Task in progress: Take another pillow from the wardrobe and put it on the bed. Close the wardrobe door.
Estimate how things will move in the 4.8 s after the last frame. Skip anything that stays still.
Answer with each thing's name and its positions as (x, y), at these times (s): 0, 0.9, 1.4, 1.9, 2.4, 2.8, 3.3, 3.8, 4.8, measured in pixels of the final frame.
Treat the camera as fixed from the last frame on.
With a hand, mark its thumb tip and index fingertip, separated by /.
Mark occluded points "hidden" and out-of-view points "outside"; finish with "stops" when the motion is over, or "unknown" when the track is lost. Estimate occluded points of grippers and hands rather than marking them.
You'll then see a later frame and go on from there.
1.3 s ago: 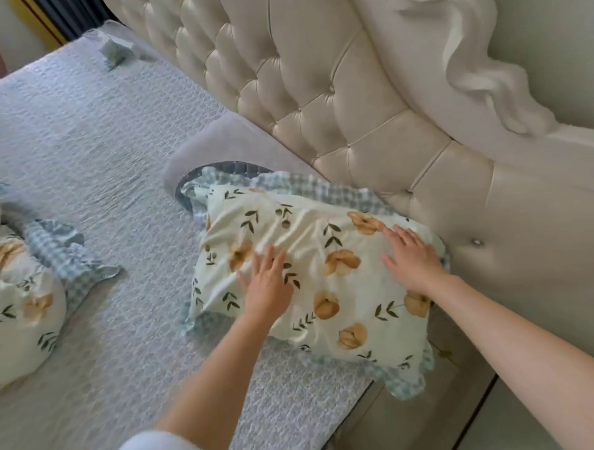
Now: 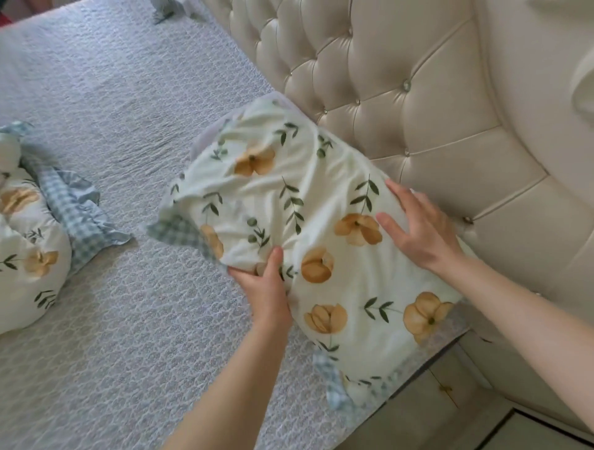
floral pillow with blue checked ruffle: (311, 243) (302, 201) (304, 209) (348, 241) (385, 319) (385, 319) hidden hidden hidden
left hand: (282, 251)/(236, 248) (338, 279)/(299, 265) (334, 287)/(299, 271) (318, 350)/(320, 342) outside outside unknown
right hand: (381, 212)/(391, 179) (379, 224)/(397, 184) (384, 233)/(403, 197) (378, 318)/(367, 285) outside outside unknown

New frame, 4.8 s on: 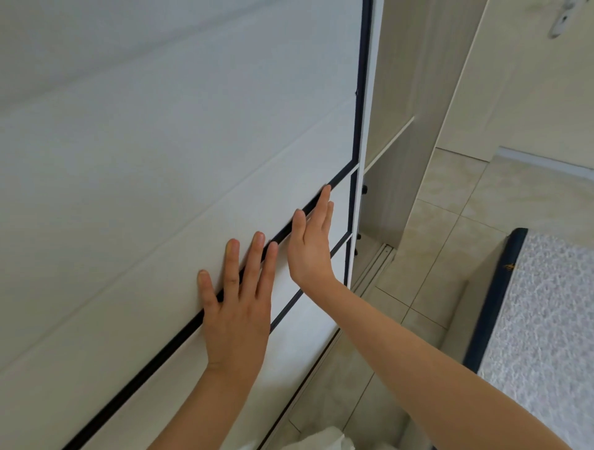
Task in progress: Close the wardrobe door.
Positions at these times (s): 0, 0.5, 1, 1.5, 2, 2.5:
white sliding wardrobe door with black trim: (176, 213) (256, 147) (306, 96) (342, 74) (349, 76) (347, 80)
left hand: (248, 281)/(267, 239) (315, 222)/(333, 181) (374, 163)/(383, 131) (392, 146)/(406, 100) (407, 136)/(418, 91) (413, 133)/(422, 90)
right hand: (301, 210)/(326, 185) (355, 158)/(373, 140) (400, 113)/(413, 99) (427, 85)/(438, 73) (438, 77)/(447, 66) (444, 72)/(451, 60)

